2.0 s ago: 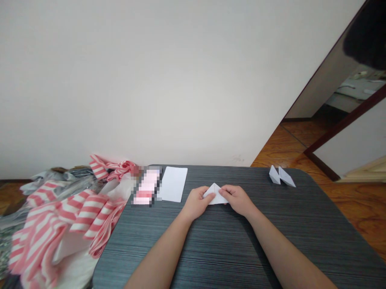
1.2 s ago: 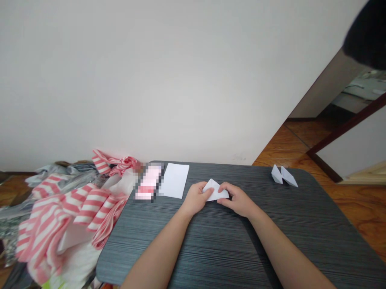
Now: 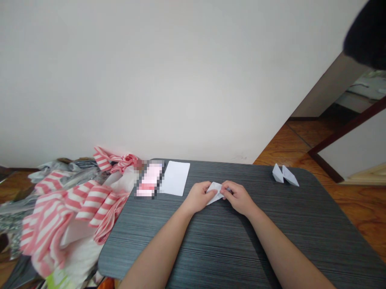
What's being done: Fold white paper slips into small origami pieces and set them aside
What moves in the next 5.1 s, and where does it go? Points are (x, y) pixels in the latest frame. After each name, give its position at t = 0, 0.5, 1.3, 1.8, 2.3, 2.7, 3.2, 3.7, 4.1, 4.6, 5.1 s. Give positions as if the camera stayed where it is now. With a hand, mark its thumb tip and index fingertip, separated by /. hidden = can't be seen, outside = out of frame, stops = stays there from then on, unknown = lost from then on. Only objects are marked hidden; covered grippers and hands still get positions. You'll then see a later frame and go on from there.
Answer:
left hand: (216, 191)/(215, 195) (217, 192)/(219, 186) (215, 190)/(218, 189) (217, 192)/(217, 194) (217, 192)/(217, 194) (214, 189)/(216, 191) (214, 187)/(217, 190) (211, 185)/(215, 187) (211, 184)/(214, 186) (214, 188)/(213, 183) (214, 188)/(213, 183)

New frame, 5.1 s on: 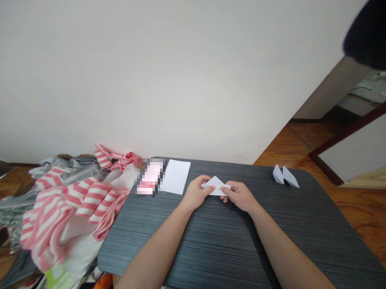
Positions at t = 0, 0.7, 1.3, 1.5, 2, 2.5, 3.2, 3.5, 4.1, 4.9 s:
partly folded white paper slip: (217, 186) (216, 184) (216, 185) (217, 189) (219, 187) (220, 195) (217, 190) (217, 189) (216, 188) (214, 185)
left hand: (214, 187)/(212, 182) (207, 180)/(209, 177) (206, 180)/(207, 176) (208, 181)/(208, 176) (212, 185)/(214, 179) (210, 183)/(215, 187) (213, 186)/(213, 182) (214, 187)/(214, 187) (214, 186)/(214, 185) (211, 183)/(211, 182)
right hand: (222, 189)/(223, 196) (225, 185)/(225, 192) (230, 182)/(226, 188) (227, 185)/(223, 175) (225, 187)/(224, 187) (224, 188)/(219, 182) (223, 187)/(221, 185) (222, 188)/(220, 186) (225, 188)/(222, 182) (225, 191)/(216, 186)

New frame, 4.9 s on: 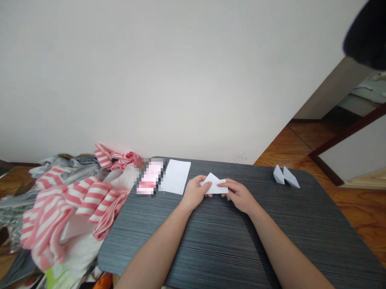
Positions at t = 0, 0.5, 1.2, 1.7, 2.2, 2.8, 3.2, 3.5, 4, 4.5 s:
right hand: (225, 191)/(217, 186) (225, 189)/(219, 189) (228, 185)/(222, 185) (228, 185)/(224, 187) (228, 183)/(224, 181) (226, 184)/(223, 179) (224, 185)/(222, 178) (222, 187)/(221, 192) stops

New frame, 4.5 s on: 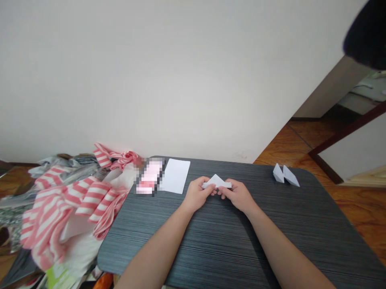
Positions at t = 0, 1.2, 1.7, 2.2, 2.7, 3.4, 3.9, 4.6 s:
left hand: (215, 186)/(215, 187) (214, 185)/(213, 185) (216, 188)/(214, 180) (216, 188)/(214, 180) (213, 185)/(212, 180) (210, 182)/(208, 179) (208, 181)/(208, 179) (214, 185)/(213, 185)

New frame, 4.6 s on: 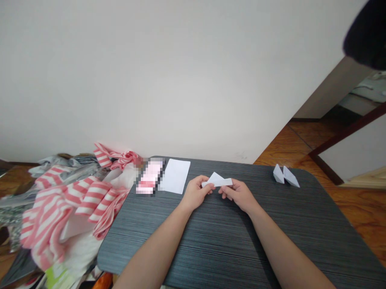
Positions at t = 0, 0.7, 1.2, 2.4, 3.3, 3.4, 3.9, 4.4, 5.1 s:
left hand: (214, 185)/(213, 185) (217, 189)/(217, 191) (217, 188)/(218, 190) (214, 186)/(219, 183) (215, 188)/(218, 188) (215, 187)/(217, 188) (214, 186)/(216, 185) (212, 185)/(215, 185) (214, 187)/(218, 187)

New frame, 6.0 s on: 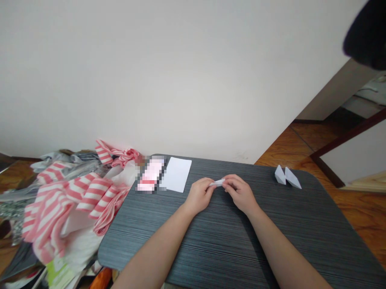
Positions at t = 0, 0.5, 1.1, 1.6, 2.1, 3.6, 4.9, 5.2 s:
partly folded white paper slip: (218, 183) (218, 182) (218, 184) (216, 183) (218, 187) (213, 190) (210, 200) (211, 202)
left hand: (216, 186)/(219, 187) (215, 186)/(218, 185) (216, 187)/(218, 188) (215, 187)/(214, 179) (217, 187)/(216, 192) (216, 187)/(218, 191) (217, 188)/(217, 193) (218, 189)/(219, 195)
right hand: (226, 185)/(223, 188) (227, 183)/(225, 187) (223, 187)/(221, 186) (225, 187)/(224, 190) (225, 188)/(224, 191) (225, 190)/(221, 191) (222, 189)/(221, 197) (222, 190)/(221, 196)

